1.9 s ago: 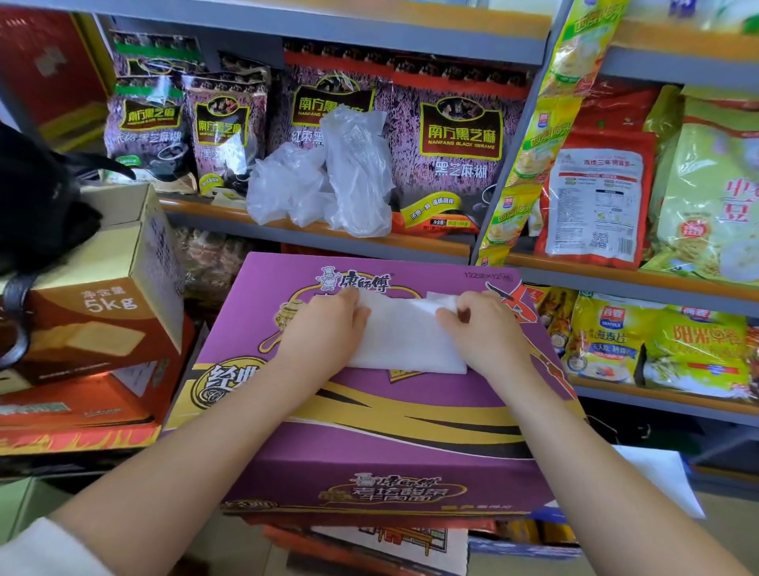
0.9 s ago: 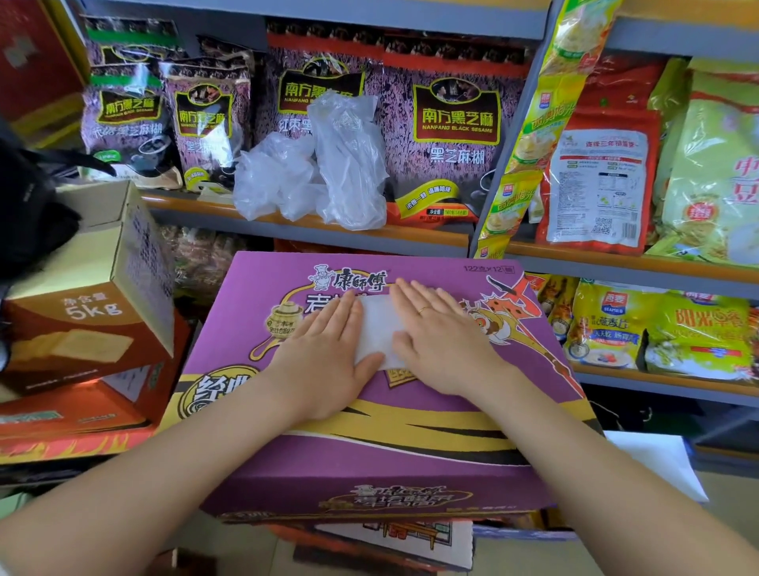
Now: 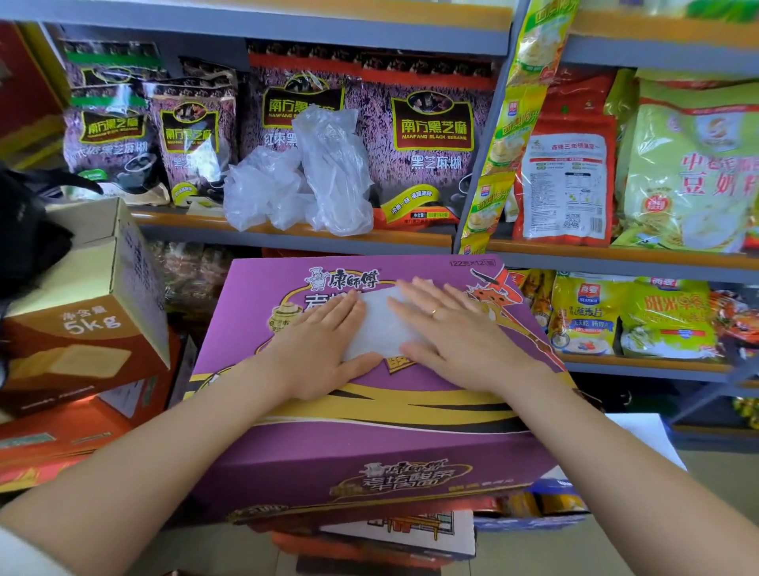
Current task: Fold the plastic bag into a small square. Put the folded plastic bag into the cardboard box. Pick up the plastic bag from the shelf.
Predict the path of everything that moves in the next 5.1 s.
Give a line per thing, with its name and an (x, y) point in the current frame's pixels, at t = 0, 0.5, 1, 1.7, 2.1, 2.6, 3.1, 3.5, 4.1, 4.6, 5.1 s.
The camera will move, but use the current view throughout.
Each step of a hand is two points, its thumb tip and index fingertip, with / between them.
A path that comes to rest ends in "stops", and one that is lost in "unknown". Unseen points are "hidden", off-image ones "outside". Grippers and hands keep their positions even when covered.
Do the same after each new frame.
translucent white plastic bag: (382, 323) (405, 312) (653, 335) (558, 449) hidden hidden hidden hidden hidden hidden hidden
translucent white plastic bag: (334, 172) (334, 172) (334, 172) (334, 172) (334, 172) (334, 172) (334, 172) (338, 170) (357, 152) (407, 234) (533, 389)
left hand: (385, 363)/(366, 293) (387, 339)/(388, 306) (648, 343)/(620, 336) (533, 423)/(527, 413) (535, 411)/(525, 409) (625, 338)/(605, 331) (428, 206)/(412, 201) (302, 219)/(300, 213) (336, 193)/(338, 175) (410, 244)/(380, 253) (554, 351)/(547, 337)
right hand: (400, 339)/(388, 295) (442, 312)/(432, 308) (640, 326)/(647, 301) (568, 445)/(569, 444) (555, 445)/(561, 448) (612, 324)/(615, 329) (474, 200)/(477, 218) (347, 192)/(362, 178) (365, 153)/(392, 174) (450, 192)/(448, 187) (549, 298)/(539, 295)

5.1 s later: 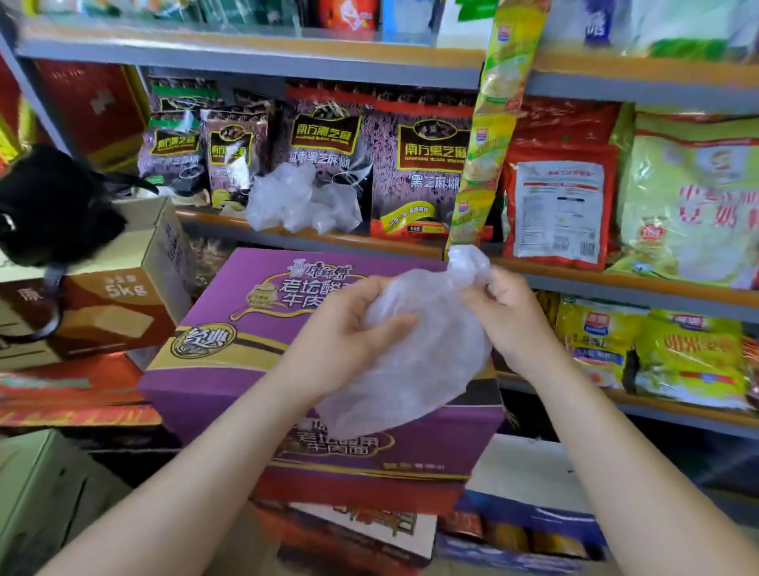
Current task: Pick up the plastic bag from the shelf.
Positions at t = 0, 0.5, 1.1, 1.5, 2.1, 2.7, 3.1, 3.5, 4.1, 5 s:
translucent white plastic bag: (409, 350) (439, 374) (431, 489) (437, 473) (420, 500) outside outside outside (278, 573) (300, 556)
left hand: (422, 317)/(421, 307) (400, 413)/(407, 366) (376, 392)/(360, 418) (396, 363)/(392, 378) (412, 354)/(403, 370) (385, 395)/(390, 402) (359, 409)/(353, 412) (322, 493)/(305, 474) (207, 476)/(207, 467) (167, 441)/(165, 425)
right hand: (443, 282)/(434, 278) (492, 282)/(489, 279) (463, 306)/(457, 336) (472, 355)/(466, 325) (445, 337)/(454, 381) (390, 442)/(377, 427) (356, 434)/(356, 424) (305, 395)/(313, 400) (280, 420)/(279, 437) (370, 444)/(385, 462)

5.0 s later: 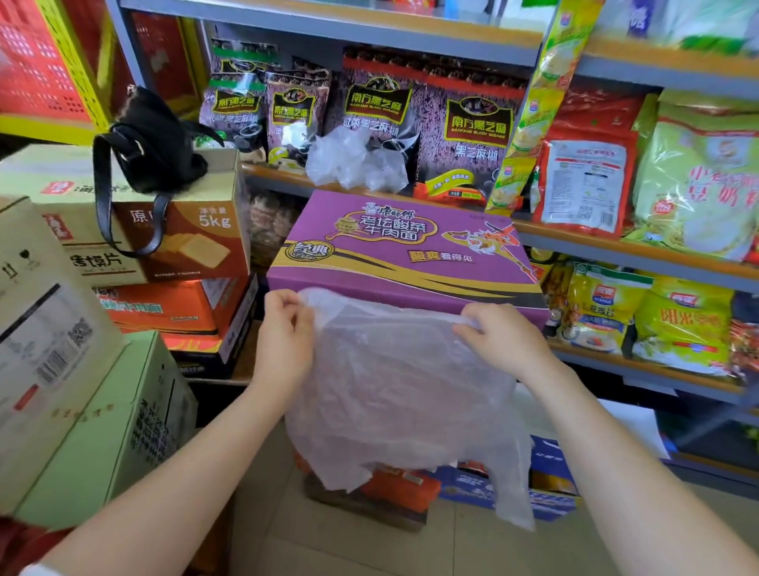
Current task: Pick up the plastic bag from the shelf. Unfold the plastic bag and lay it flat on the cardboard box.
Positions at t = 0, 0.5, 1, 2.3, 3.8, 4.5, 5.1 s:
translucent white plastic bag: (406, 392) (423, 383) (409, 406) (394, 308) (399, 280) (380, 285) (387, 284)
left hand: (308, 306)/(305, 297) (408, 311)/(406, 302) (385, 305)/(387, 322) (341, 186)/(347, 191) (439, 209)/(425, 209) (382, 196)/(367, 200) (361, 193)/(348, 194)
right hand: (454, 324)/(466, 336) (447, 335)/(418, 279) (427, 295)/(437, 308) (465, 207)/(471, 212) (494, 216)/(500, 217) (454, 213)/(455, 218) (401, 213)/(404, 198)

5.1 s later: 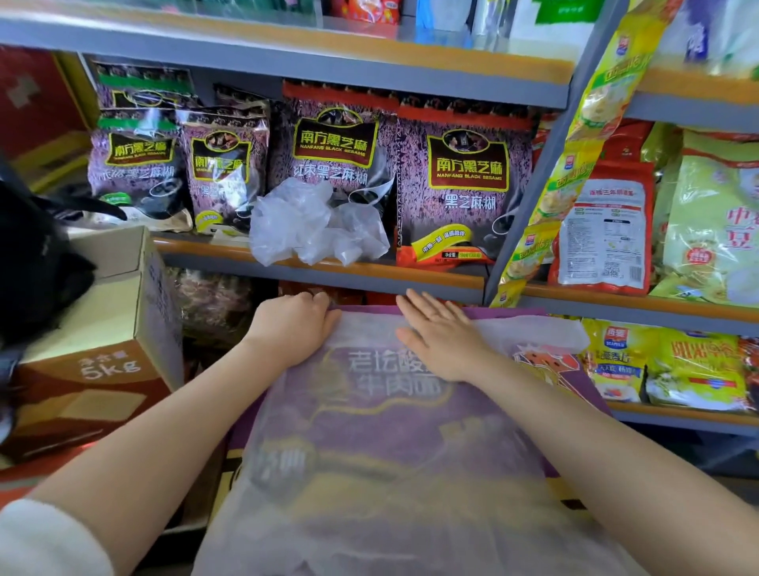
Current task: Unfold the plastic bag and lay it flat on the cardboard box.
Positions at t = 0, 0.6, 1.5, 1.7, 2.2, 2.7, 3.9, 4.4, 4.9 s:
translucent white plastic bag: (397, 445) (416, 468) (447, 465) (471, 469) (493, 490) (488, 453) (474, 426) (466, 442) (455, 410)
left hand: (340, 304)/(319, 303) (326, 308)/(321, 298) (350, 486)/(332, 455) (383, 529)/(348, 522) (496, 521)/(470, 444) (494, 487)/(481, 455) (323, 504)/(386, 448) (325, 468)/(325, 416) (327, 349)/(317, 313)
right hand: (402, 328)/(400, 296) (330, 543)/(320, 428) (485, 490)/(462, 400) (560, 443)/(542, 421) (586, 474)/(562, 464) (692, 450)/(652, 416) (464, 527)/(453, 441) (430, 519)/(412, 438) (312, 477)/(322, 382)

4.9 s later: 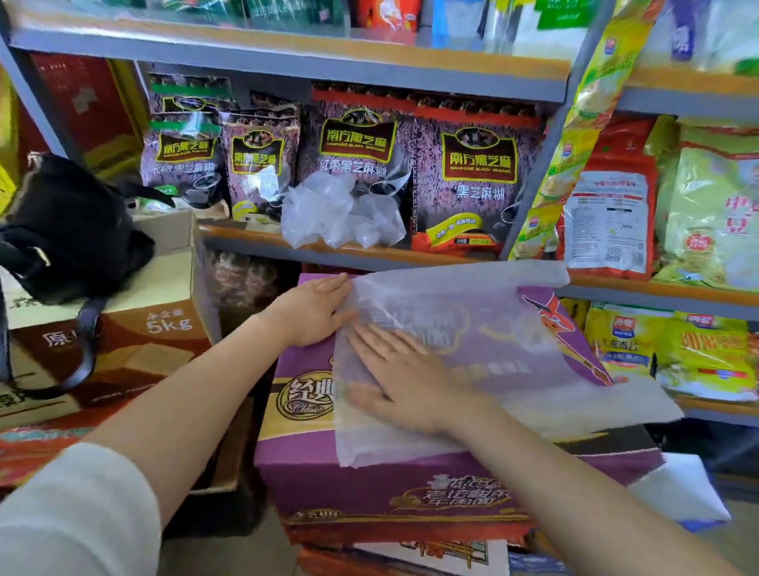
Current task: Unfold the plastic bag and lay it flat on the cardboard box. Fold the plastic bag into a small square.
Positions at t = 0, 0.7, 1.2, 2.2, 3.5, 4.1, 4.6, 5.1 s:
translucent white plastic bag: (463, 356) (447, 370) (444, 362) (477, 420) (476, 367) (484, 356) (478, 364) (488, 363)
left hand: (353, 308)/(343, 280) (396, 343)/(359, 276) (419, 409)/(422, 329) (336, 390)/(361, 400) (438, 354)/(415, 327) (445, 383)/(433, 311) (444, 398)/(439, 317) (479, 352)/(446, 313)
right hand: (344, 392)/(350, 329) (416, 302)/(422, 271) (445, 325)/(447, 293) (528, 391)/(562, 413) (489, 330)/(494, 337) (451, 322)/(450, 303) (495, 360)/(514, 322) (569, 345)/(581, 329)

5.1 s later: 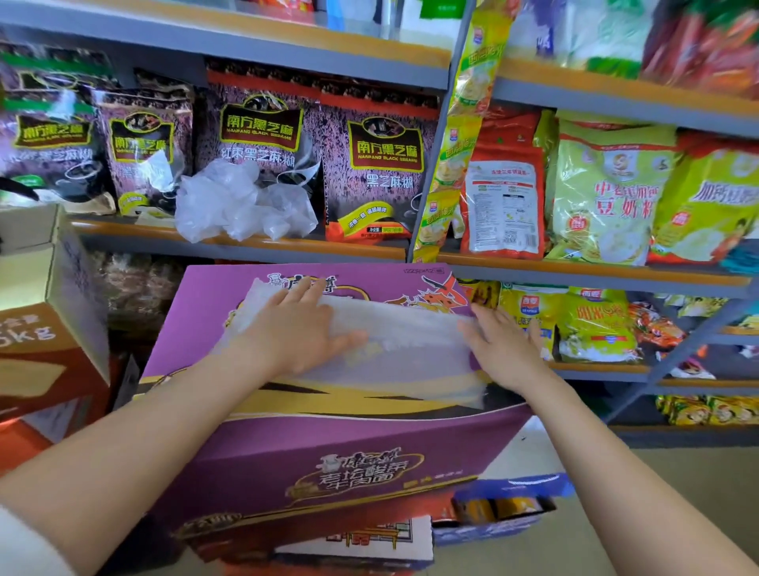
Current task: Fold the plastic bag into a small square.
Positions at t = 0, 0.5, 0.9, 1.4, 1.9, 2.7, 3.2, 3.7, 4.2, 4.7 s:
translucent white plastic bag: (385, 344) (376, 344) (462, 366) (415, 333) (387, 331) (394, 330) (389, 332) (385, 328) (394, 328) (391, 330)
left hand: (367, 332)/(342, 298) (501, 377)/(456, 327) (513, 458)/(485, 359) (443, 384)/(431, 361) (355, 338)/(345, 345) (424, 362)/(379, 306) (422, 368)/(366, 313) (431, 374)/(361, 318) (442, 380)/(392, 322) (423, 376)/(392, 319)
right hand: (459, 320)/(473, 305) (481, 337)/(493, 350) (542, 387)/(544, 402) (413, 299)/(424, 319) (401, 278)/(411, 294) (391, 282)/(412, 259) (372, 301)/(373, 272) (393, 341)/(387, 296) (405, 323)/(400, 313) (381, 301)/(384, 264)

